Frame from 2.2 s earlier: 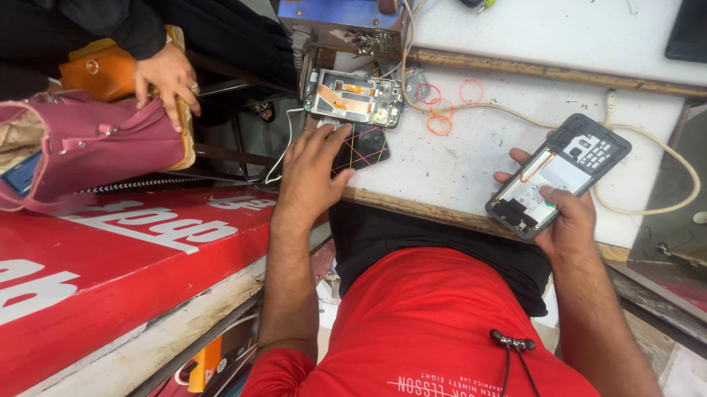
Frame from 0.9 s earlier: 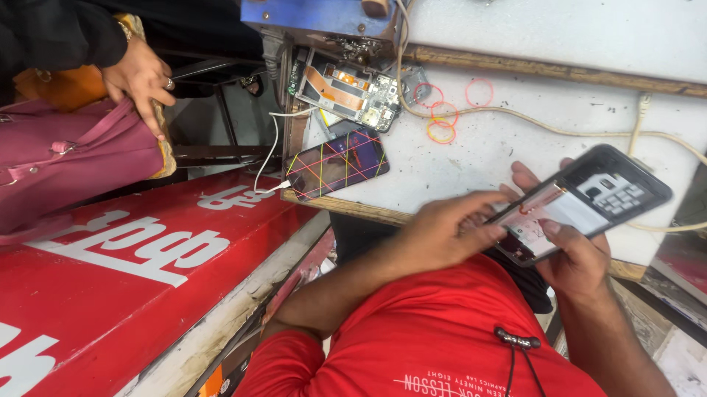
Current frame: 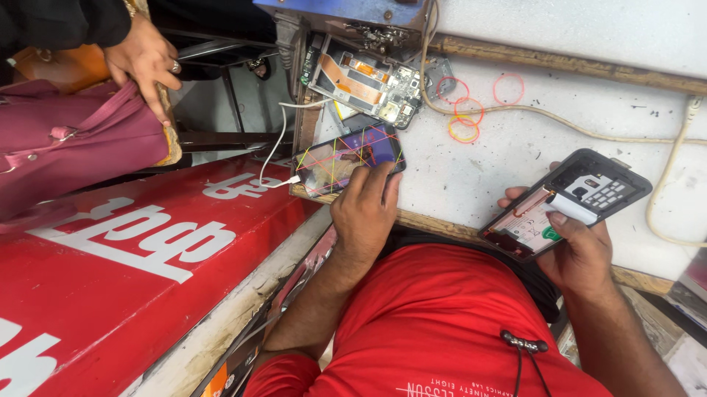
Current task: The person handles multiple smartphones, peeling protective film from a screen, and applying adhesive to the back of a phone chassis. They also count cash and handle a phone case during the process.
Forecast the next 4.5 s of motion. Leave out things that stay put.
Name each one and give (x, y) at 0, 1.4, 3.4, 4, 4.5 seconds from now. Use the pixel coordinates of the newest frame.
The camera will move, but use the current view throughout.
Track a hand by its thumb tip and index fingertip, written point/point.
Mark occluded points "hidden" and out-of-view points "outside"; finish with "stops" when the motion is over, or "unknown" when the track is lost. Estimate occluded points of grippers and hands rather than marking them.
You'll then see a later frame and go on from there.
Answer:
black phone with exposed white battery: (564, 205) (547, 198) (465, 174) (508, 181) (520, 187)
flat white rectangular pad: hidden hidden hidden (523, 195) (529, 208)
left hand: (401, 177)/(390, 164) (491, 203)/(497, 184) (436, 182)/(446, 168) (483, 177)/(489, 159) (491, 188)/(507, 154)
right hand: (555, 216)/(544, 177) (602, 199)/(592, 171) unknown

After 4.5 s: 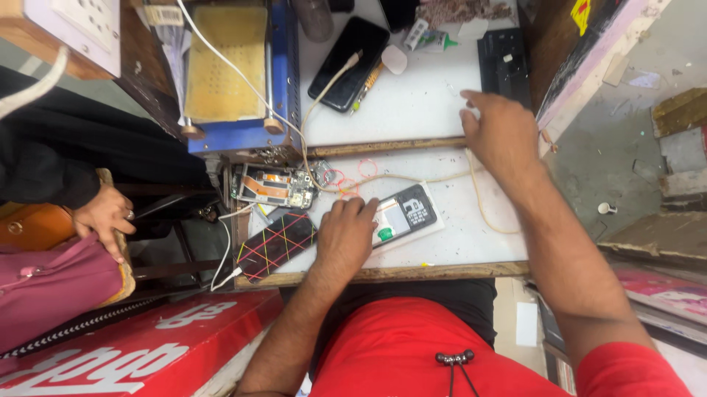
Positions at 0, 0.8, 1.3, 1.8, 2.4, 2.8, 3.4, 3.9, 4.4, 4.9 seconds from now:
black phone back cover: (506, 72) (506, 72) (506, 72) (506, 72) (506, 72) (506, 72) (506, 72) (505, 60) (497, 51) (492, 64)
left hand: (377, 227)/(375, 200) (359, 174)/(350, 151) (346, 131)/(340, 129) (201, 208)/(200, 220) (258, 205)/(254, 199) (315, 180)/(309, 175) (437, 163)/(432, 136) (527, 114)/(507, 67) (515, 106)/(508, 58) (495, 100)/(495, 59)
right hand: (463, 114)/(464, 93) (451, 50)/(459, 28) (490, 204)/(481, 220) (459, 230)/(459, 232) (462, 233)/(461, 223) (460, 229)/(461, 219) (469, 224)/(469, 216) (475, 225)/(472, 216) (471, 218)/(470, 211) (477, 217)/(474, 209)

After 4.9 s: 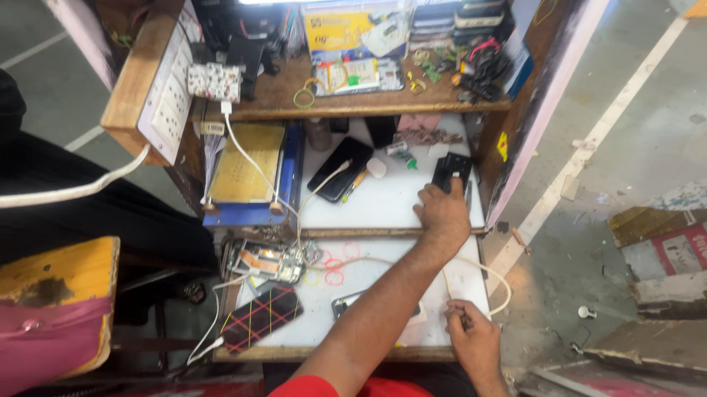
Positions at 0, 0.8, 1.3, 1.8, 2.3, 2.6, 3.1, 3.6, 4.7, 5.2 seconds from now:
black phone back cover: (450, 180) (409, 202) (390, 197) (390, 197) (390, 197) (390, 197) (390, 197) (390, 197) (390, 197) (399, 207)
red precision screwdriver: hidden hidden hidden hidden hidden (381, 286) (357, 201) (378, 170) (382, 169) (376, 170)
left hand: (457, 206)/(453, 176) (393, 232)/(395, 190) (372, 247)/(370, 219) (312, 296)/(313, 287) (303, 291)/(304, 285) (359, 308)/(356, 277) (367, 203)/(338, 170) (387, 171)/(365, 146) (393, 170)/(371, 145) (386, 170)/(362, 147)
right hand: (452, 308)/(449, 300) (459, 310)/(455, 302) outside unknown

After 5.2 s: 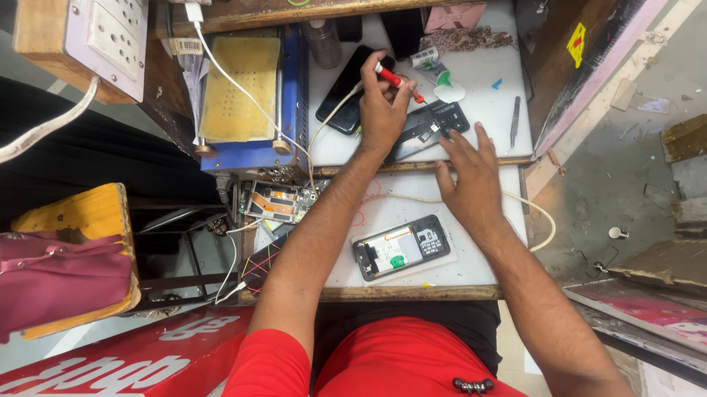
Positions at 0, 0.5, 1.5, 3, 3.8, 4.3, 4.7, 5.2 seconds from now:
black phone with exposed white battery: (401, 248) (401, 248) (401, 248) (401, 248) (405, 232) (404, 233) (405, 235) (409, 244)
black phone back cover: (428, 131) (430, 129) (427, 139) (413, 136) stops
red precision screwdriver: (399, 83) (397, 77) (343, 201) (383, 227) (397, 212) (400, 211) hidden hidden
left hand: (412, 83)/(382, 51) (411, 79)/(378, 50) (355, 198)/(320, 175) (402, 232)/(374, 214) (411, 219)/(391, 199) (414, 218)/(396, 199) (400, 224)/(418, 205) (418, 217)/(433, 197)
right hand: (441, 165)/(442, 139) (438, 169)/(438, 144) (442, 158)/(444, 141) (418, 259)/(420, 239) (423, 261)/(421, 245) stops

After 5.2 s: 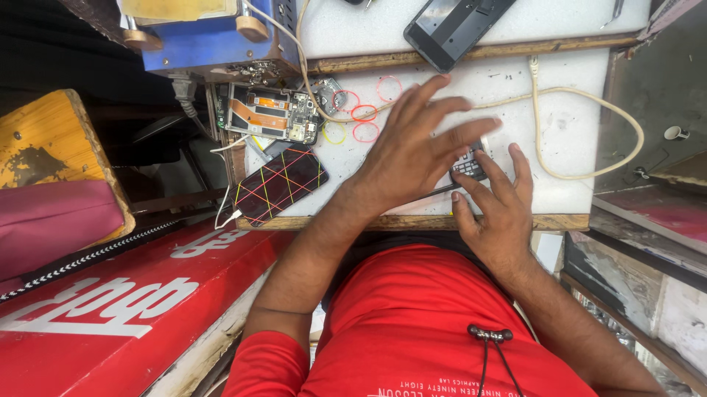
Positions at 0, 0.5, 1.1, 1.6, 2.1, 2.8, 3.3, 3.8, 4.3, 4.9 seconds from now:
black phone with exposed white battery: (442, 180) (440, 174) (443, 174) (446, 177) (445, 178) (444, 174) (429, 164) stops
red precision screwdriver: hidden hidden hidden hidden hidden hidden (267, 182) (294, 186) (276, 159) (313, 132)
left hand: (459, 146)/(488, 121) (462, 134)/(484, 105) (450, 152)/(496, 133) (459, 158)/(489, 134) (458, 158)/(497, 139) (464, 154)/(502, 132) (287, 201)/(261, 165) (311, 204)/(287, 168) (280, 164)/(279, 149) (336, 137)/(307, 106)
right hand: (459, 195)/(457, 175) (462, 193)/(458, 175) (465, 190)/(461, 175) (467, 193)/(465, 177) (467, 196)/(465, 178) (468, 192)/(467, 174) (468, 189)/(468, 173) stops

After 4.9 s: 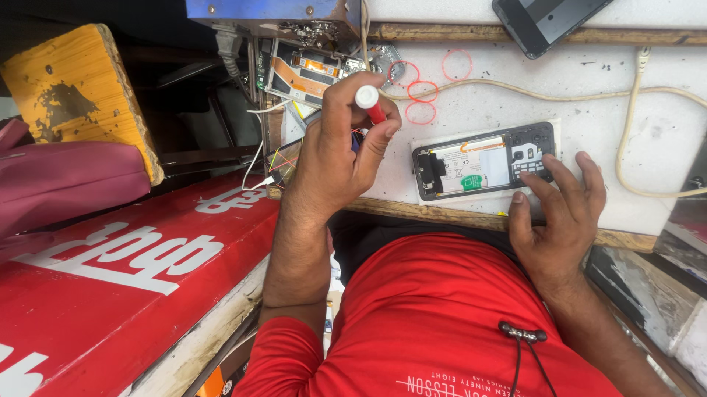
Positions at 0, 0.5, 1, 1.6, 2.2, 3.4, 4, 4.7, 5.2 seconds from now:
red precision screwdriver: (374, 110) outside outside (502, 98) (516, 169) (516, 184) (529, 193) (501, 169) (509, 168)
left hand: (398, 119)/(374, 78) (536, 9)/outside outside (521, 113)/(484, 41) (526, 181)/(508, 131) (531, 194)/(516, 157) (541, 201)/(532, 176) (511, 172)/(505, 152) (511, 178)/(514, 160)
right hand: (524, 194)/(527, 177) (520, 194)/(524, 175) (520, 191)/(528, 171) (548, 172)/(564, 145) (533, 184)/(542, 174) (521, 181)/(534, 177) (524, 185)/(536, 179) (513, 199)/(522, 179) (484, 207)/(494, 187)

